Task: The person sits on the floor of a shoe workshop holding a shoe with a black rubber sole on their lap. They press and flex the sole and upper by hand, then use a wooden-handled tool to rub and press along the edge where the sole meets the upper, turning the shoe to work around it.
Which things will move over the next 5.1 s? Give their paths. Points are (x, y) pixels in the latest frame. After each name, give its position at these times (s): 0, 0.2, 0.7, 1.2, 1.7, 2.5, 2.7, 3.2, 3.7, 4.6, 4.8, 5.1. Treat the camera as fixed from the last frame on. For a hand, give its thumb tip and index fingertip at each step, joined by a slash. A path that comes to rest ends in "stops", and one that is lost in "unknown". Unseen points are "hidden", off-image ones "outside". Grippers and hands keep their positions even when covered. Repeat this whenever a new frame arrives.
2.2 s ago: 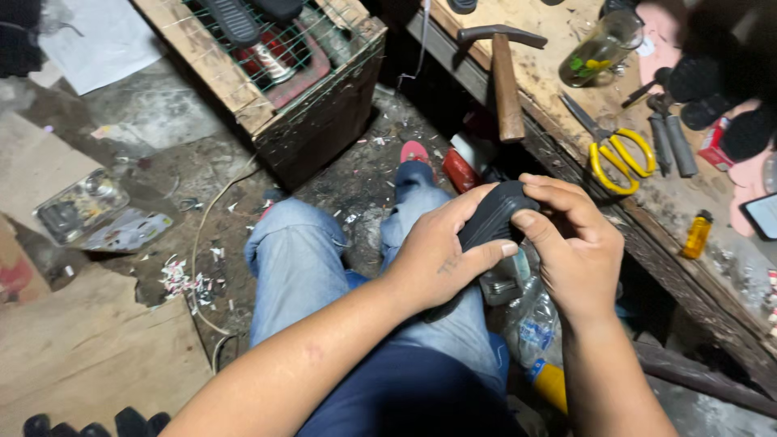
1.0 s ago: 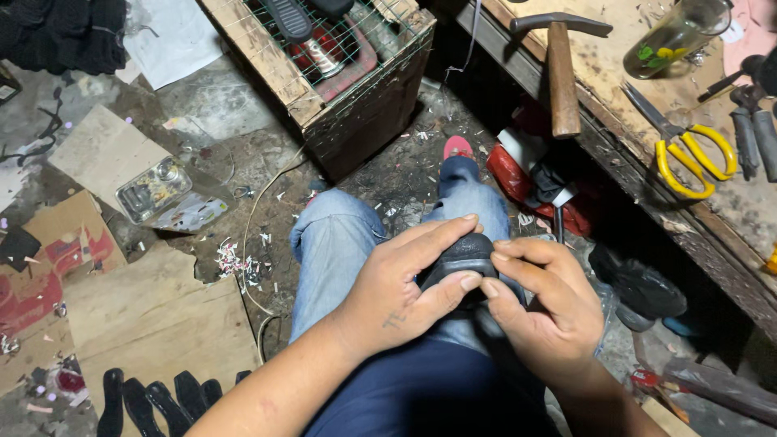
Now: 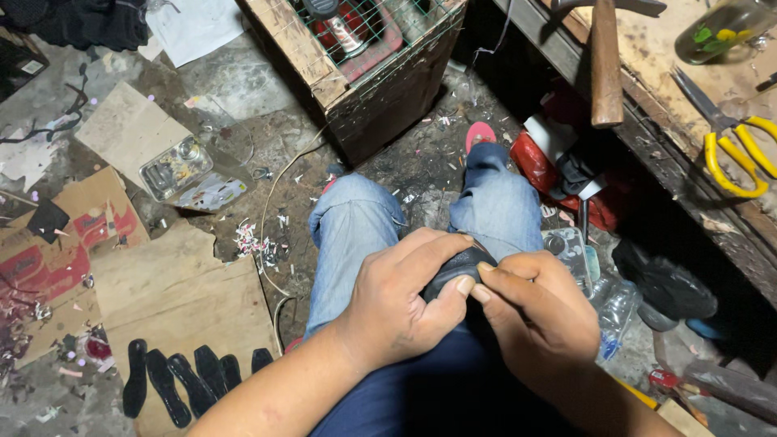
black shoe with brown-trimmed strap and rubber sole: (461, 274) (463, 270) (419, 270) (385, 261) (393, 257) (395, 268) (386, 269) (394, 268) (393, 278) (400, 283) stops
left hand: (464, 282)/(465, 241) (455, 279)/(461, 234) (394, 263)/(401, 238) (355, 251)/(374, 229) (377, 261)/(380, 231) (380, 265)/(381, 247) (359, 263)/(368, 251) (365, 273)/(365, 247) (360, 282)/(361, 259) (383, 280)/(379, 261) (380, 280)/(380, 258) (396, 289)/(392, 252)
right hand: (478, 291)/(487, 273) (473, 285)/(483, 271) (432, 294)/(453, 259) (390, 276)/(395, 254) (397, 267)/(416, 243) (386, 285)/(415, 253) (387, 296)/(391, 260) (374, 278)/(380, 268) (394, 298)/(395, 266) (403, 292)/(408, 278) (413, 297)/(412, 270) (412, 297)/(412, 285)

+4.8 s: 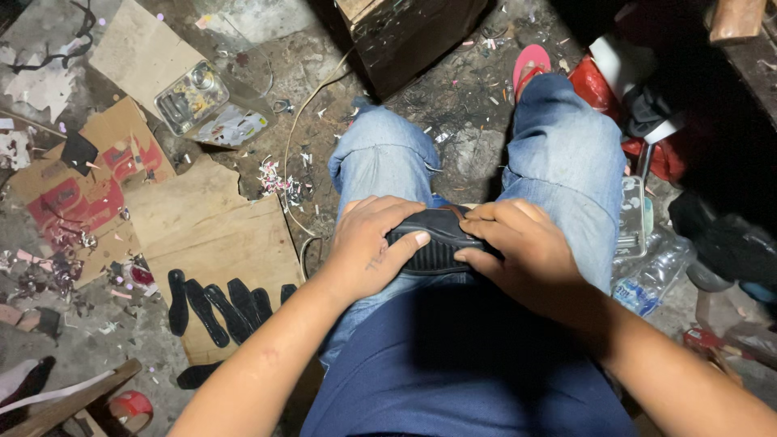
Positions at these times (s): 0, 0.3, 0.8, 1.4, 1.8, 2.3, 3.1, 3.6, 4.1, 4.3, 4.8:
black shoe with brown-trimmed strap and rubber sole: (447, 240) (449, 238) (446, 235) (445, 253) (454, 230) (473, 226) (473, 196) (485, 202) (489, 204) (497, 203) (512, 207)
left hand: (424, 238)/(424, 211) (443, 249)/(440, 204) (440, 245)/(437, 214) (405, 244)/(393, 192) (460, 332)/(422, 175) (430, 247)/(467, 189) (464, 204)/(468, 174) (467, 206)/(471, 181) (485, 227)/(496, 185) (503, 214)/(510, 181) (520, 212)/(521, 182)
right hand: (462, 260)/(464, 228) (460, 259)/(461, 245) (454, 250)/(455, 211) (489, 293)/(471, 213) (508, 324)/(445, 227) (497, 252)/(503, 210) (476, 205)/(489, 187) (507, 217)/(517, 182) (507, 213)/(526, 195) (517, 218)/(534, 192) (541, 215)/(558, 201)

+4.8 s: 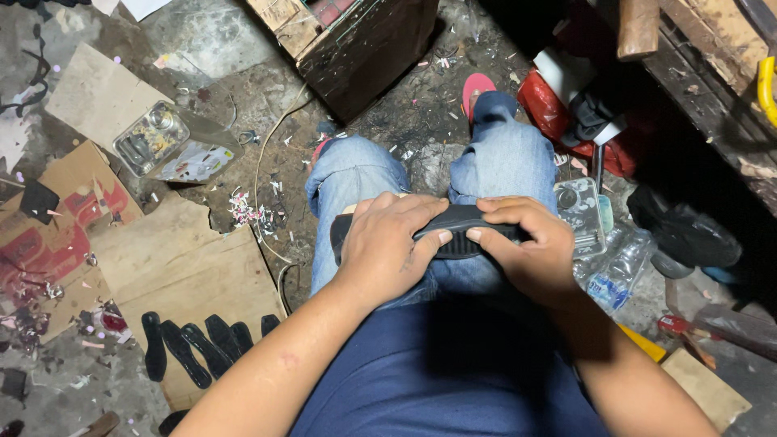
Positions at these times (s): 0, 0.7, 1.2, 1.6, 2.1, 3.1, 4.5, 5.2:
black shoe with brown-trimmed strap and rubber sole: (442, 231) (449, 233) (434, 232) (456, 267) (438, 286) (399, 296) (389, 267) (404, 222)
left hand: (446, 237)/(445, 208) (471, 248)/(466, 210) (494, 260)/(480, 220) (494, 307)/(492, 251) (470, 310)/(464, 268) (394, 331)/(389, 273) (343, 348)/(283, 276) (328, 221)/(318, 196)
right hand: (472, 235)/(485, 221) (490, 243)/(501, 227) (489, 242)/(515, 223) (509, 289)/(518, 260) (476, 295)/(530, 264) (429, 332)/(451, 255) (552, 234)/(509, 192) (513, 207)/(502, 189)

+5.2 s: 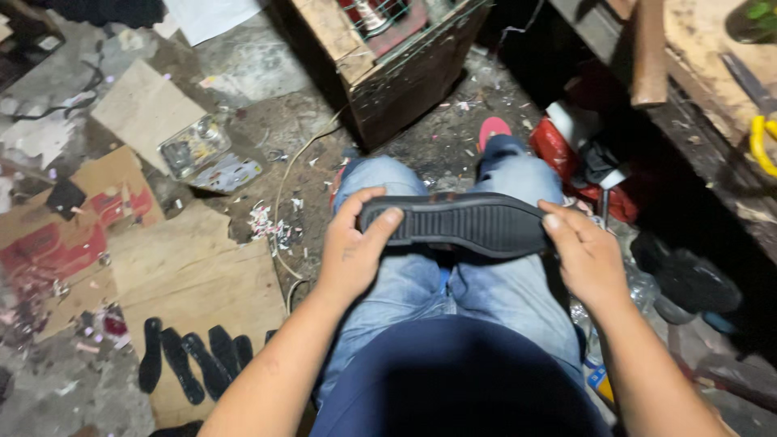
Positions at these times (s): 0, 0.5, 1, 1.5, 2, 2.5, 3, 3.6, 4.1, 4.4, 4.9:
black shoe with brown-trimmed strap and rubber sole: (459, 225) (464, 204) (470, 190) (392, 176) hidden hidden hidden (464, 182) (464, 208) (468, 204) (477, 203)
wooden-handled cobbler's hammer: (649, 46) (626, 48) (517, 59) (464, 64) hidden hidden hidden (623, 121) (564, 243) (665, 259) (581, 193)
left hand: (398, 214)/(386, 194) (418, 164)/(417, 167) (418, 161)/(415, 158) (312, 176)/(333, 164) (285, 107)/(302, 111) (308, 126)/(321, 130) (314, 125)/(326, 127) (393, 182)/(392, 171) (433, 195)/(420, 192) (432, 186)/(417, 185) (436, 185)/(426, 185)
right hand: (556, 219)/(544, 205) (626, 30)/(643, 38) unknown

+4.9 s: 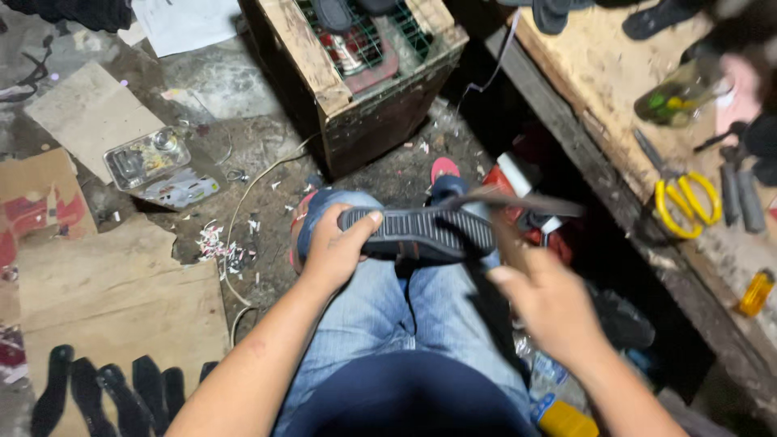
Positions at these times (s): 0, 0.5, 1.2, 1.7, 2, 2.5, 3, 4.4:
black shoe with brown-trimmed strap and rubber sole: (419, 233) (425, 234) (427, 268) (417, 258) (410, 252) (412, 246) (409, 248) (380, 251)
wooden-handled cobbler's hammer: (512, 231) (568, 286) (597, 280) (516, 263) (496, 243) (482, 226) (459, 197) (445, 187)
left hand: (381, 212)/(372, 212) (383, 210)/(373, 210) (403, 191)/(390, 211) (398, 188)/(385, 212) (395, 179)/(380, 208) (395, 174)/(382, 202) (395, 174)/(385, 201) (356, 187)/(362, 207)
right hand: (505, 278)/(511, 273) (568, 293)/(568, 296) (568, 286)/(560, 279) (485, 278)/(492, 278) (461, 257)/(478, 253) (439, 237)/(455, 235) (416, 216)/(434, 208) (410, 216)/(425, 211)

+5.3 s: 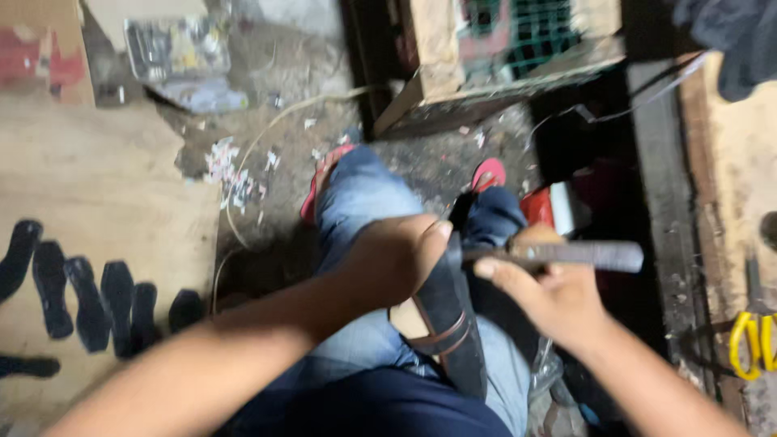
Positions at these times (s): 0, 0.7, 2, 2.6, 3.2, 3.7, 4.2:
black shoe with brown-trimmed strap and rubber sole: (444, 316) outside (393, 251) (400, 229) (410, 245) (412, 219) (486, 335)
wooden-handled cobbler's hammer: (544, 255) outside (462, 371) (466, 341) (483, 319) (484, 295) outside
left hand: (451, 240)/(439, 245) outside (403, 274)/(361, 211) (403, 248)/(368, 187) (402, 258)/(377, 201) (410, 234)/(378, 181) (482, 366)/(491, 339)
right hand: (488, 275)/(514, 271) outside (414, 365)/(438, 374) (415, 337)/(444, 346) (435, 315)/(449, 326) (430, 288)/(450, 294) (500, 413)/(514, 414)

